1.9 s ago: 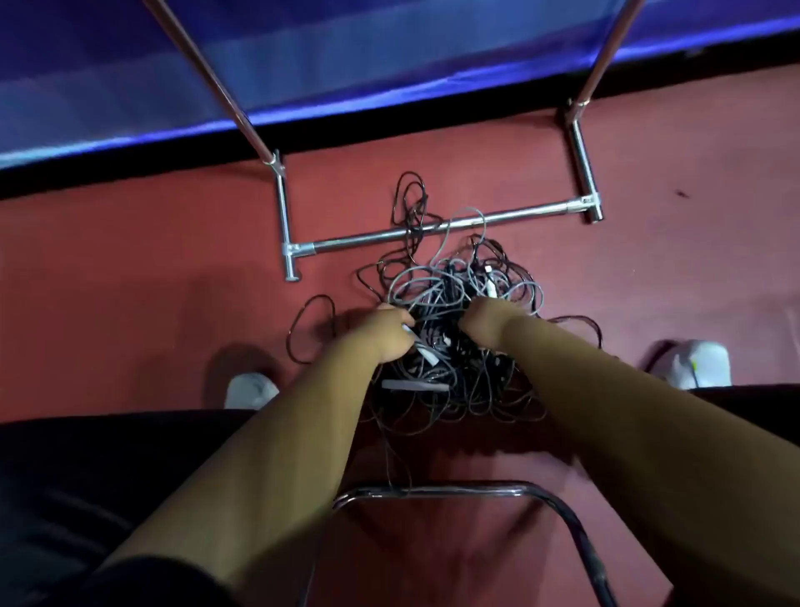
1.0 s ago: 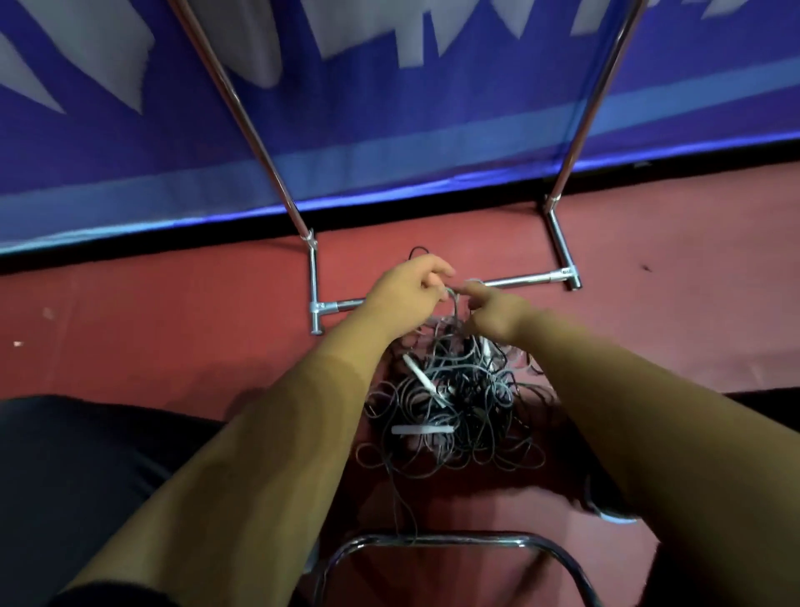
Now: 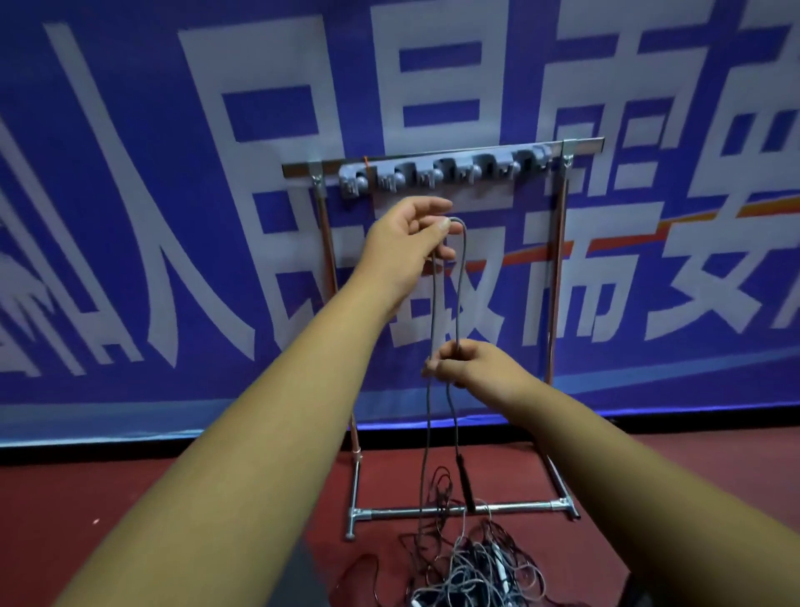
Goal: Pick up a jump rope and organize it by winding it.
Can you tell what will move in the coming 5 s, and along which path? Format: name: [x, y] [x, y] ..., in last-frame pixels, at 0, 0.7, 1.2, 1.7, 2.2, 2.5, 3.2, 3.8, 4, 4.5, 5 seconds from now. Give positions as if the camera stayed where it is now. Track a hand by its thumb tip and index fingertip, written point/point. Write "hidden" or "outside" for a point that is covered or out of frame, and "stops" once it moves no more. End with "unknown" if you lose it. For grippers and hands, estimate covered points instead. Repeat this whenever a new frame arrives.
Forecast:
gray jump rope with black handles: [456, 344] [420, 387] [459, 461] [467, 470] [457, 449] [461, 428] [454, 411] [486, 410] [481, 431] [473, 419] [495, 401]
left hand: [439, 225]/[446, 212] [377, 279]/[379, 272] [466, 477]/[476, 469] [473, 453]/[470, 455] [444, 422]/[434, 432] [433, 431]/[432, 433] [419, 384]/[424, 387] [450, 429]/[454, 440] [439, 405]/[443, 410] [432, 408]/[429, 412] [461, 465]/[471, 463]
right hand: [432, 366]/[434, 371] [402, 397]/[398, 409] [460, 382]/[452, 389] [481, 375]/[488, 415] [483, 394]/[449, 456] [460, 421]/[456, 442] [445, 423]/[446, 427] [489, 390]/[474, 407] [467, 421]/[457, 436] [459, 419]/[455, 422] [496, 382]/[489, 384]

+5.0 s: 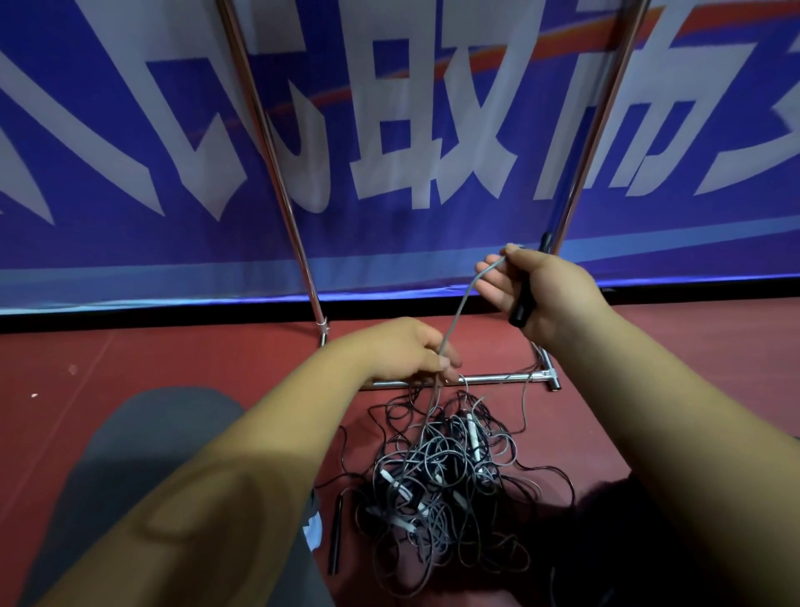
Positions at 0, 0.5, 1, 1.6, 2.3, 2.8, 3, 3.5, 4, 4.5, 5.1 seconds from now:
gray jump rope with black handles: [500, 282] [459, 321] [475, 298] [490, 318] [465, 302] [498, 296] [460, 319] [463, 306] [494, 297] [457, 305] [494, 301]
left hand: [442, 365]/[457, 362] [413, 276]/[413, 278] [411, 350]/[440, 338] [426, 311]/[436, 318] [412, 333]/[433, 319] [432, 318]/[440, 334] [419, 283]/[431, 292] [408, 304]/[418, 300] [430, 325]/[435, 339] [401, 274]/[413, 281] [431, 388]/[432, 385]
right hand: [505, 253]/[494, 256] [442, 332]/[431, 337] [458, 272]/[455, 273] [471, 289]/[458, 304] [447, 288]/[442, 293] [490, 261]/[472, 273] [444, 331]/[436, 335] [442, 296]/[438, 302] [491, 265]/[475, 271] [442, 321]/[437, 324] [488, 271]/[476, 272]

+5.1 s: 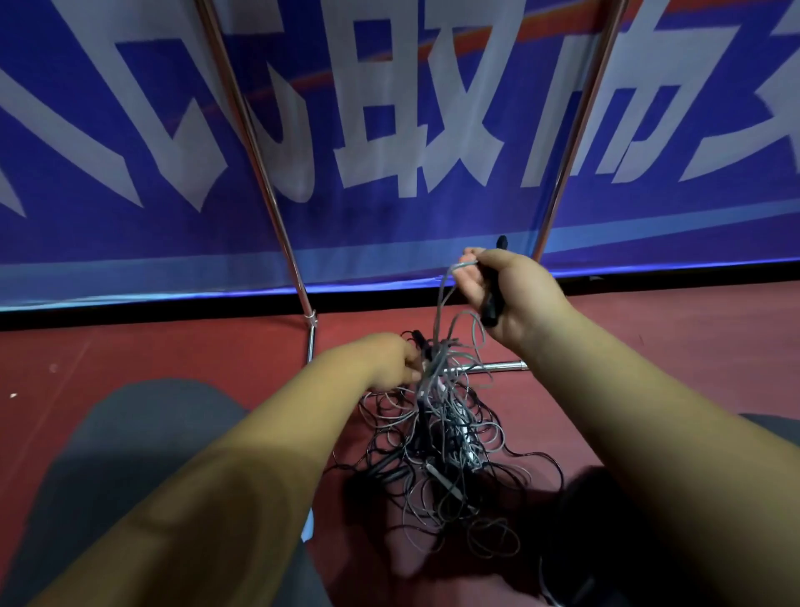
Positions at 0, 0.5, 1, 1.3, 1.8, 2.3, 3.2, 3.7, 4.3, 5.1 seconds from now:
gray jump rope with black handles: [481, 288] [479, 284] [465, 316] [442, 310] [430, 314] [443, 319] [577, 75] outside [435, 99] [471, 266]
left hand: [419, 378]/[420, 374] [456, 379]/[465, 368] [430, 307]/[433, 323] [419, 288]/[425, 305] [384, 243]/[397, 261] [372, 249]/[386, 262] [462, 217]/[462, 229] unknown
right hand: [474, 258]/[463, 258] [467, 255]/[456, 257] [447, 314]/[436, 318] [434, 320]/[446, 329] [450, 317]/[447, 322] [423, 299]/[404, 314] outside outside [383, 103]/[390, 123] [475, 229]/[459, 276]

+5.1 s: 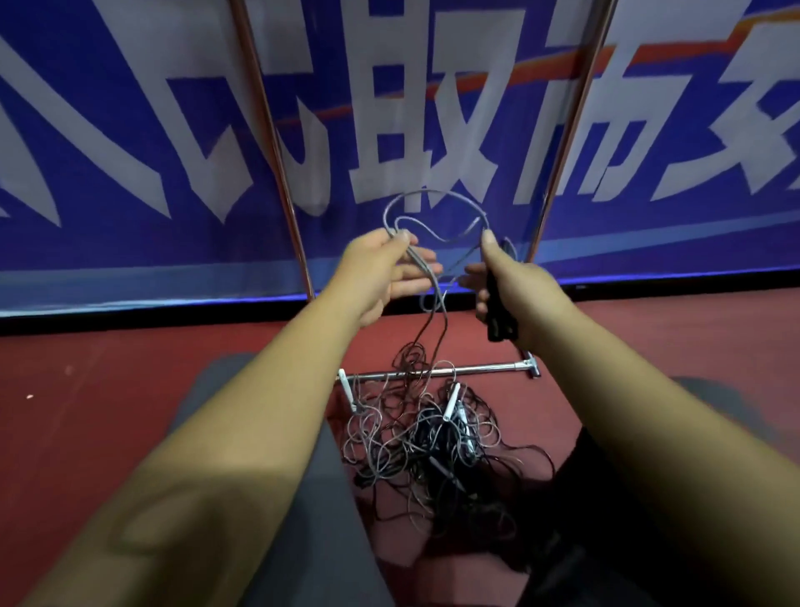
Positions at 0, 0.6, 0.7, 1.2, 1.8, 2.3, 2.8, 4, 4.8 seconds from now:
gray jump rope with black handles: [475, 269] [476, 260] [496, 255] [513, 274] [473, 299] [471, 301] [471, 279] [452, 278] [454, 280]
left hand: [404, 237]/[415, 246] [413, 275]/[430, 257] [430, 322]/[463, 312] [371, 270]/[366, 268] [444, 264]/[459, 260] [432, 269]/[438, 277] [434, 244]/[437, 255] [443, 252]/[443, 252] [442, 253]/[437, 259]
right hand: [479, 239]/[465, 278] [462, 239]/[463, 251] [484, 222]/[484, 232] [500, 249]/[492, 268] [448, 292]/[439, 309] [449, 295]/[456, 315] [461, 265]/[449, 303] [434, 308]/[424, 293] [427, 304]/[420, 289]

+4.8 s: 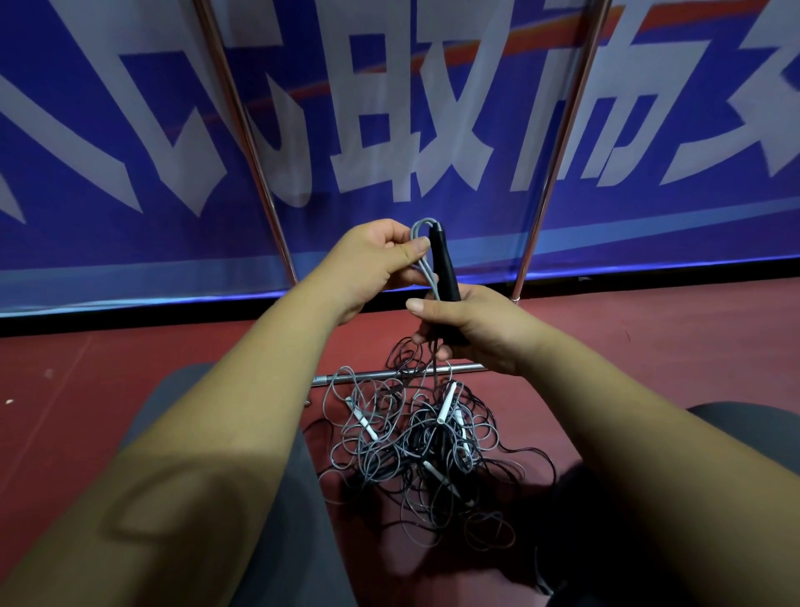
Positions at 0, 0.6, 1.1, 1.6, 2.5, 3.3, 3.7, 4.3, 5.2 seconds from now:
gray jump rope with black handles: [440, 278] [443, 281] [503, 246] [509, 240] [520, 235] [441, 354] [456, 334] [463, 262] [446, 269]
left hand: [426, 247]/[420, 254] [425, 237]/[421, 251] [462, 323]/[454, 307] [457, 291]/[457, 301] [456, 353]/[463, 339] [444, 301]/[447, 291] [442, 308]/[452, 302] [433, 295]/[434, 307] [447, 232]/[452, 248]
right hand: [407, 306]/[402, 287] [409, 304]/[415, 300] [471, 238]/[480, 251] [473, 241]/[476, 247] [487, 246]/[477, 237] [471, 425]/[442, 429] [456, 377]/[451, 371] [445, 261]/[448, 282] [441, 277]/[430, 284]

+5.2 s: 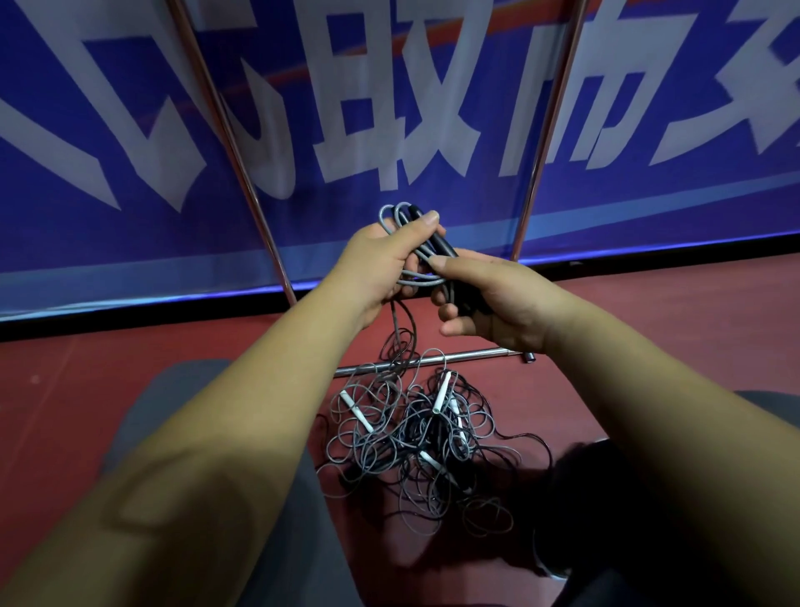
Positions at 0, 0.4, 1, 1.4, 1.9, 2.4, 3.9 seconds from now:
gray jump rope with black handles: [434, 257] [435, 257] [466, 235] [432, 259] [416, 332] [434, 292] [454, 249]
left hand: [434, 218]/[440, 235] [437, 211]/[436, 245] [420, 292]/[418, 292] [404, 293]/[398, 300] [435, 289]/[434, 281] [417, 281]/[430, 277] [403, 311]/[388, 322]
right hand: [429, 265]/[419, 272] [433, 275]/[425, 276] [461, 240]/[452, 246] [438, 279]/[447, 282] [433, 368]/[433, 373] [440, 326]/[438, 311] [453, 257]/[448, 259]

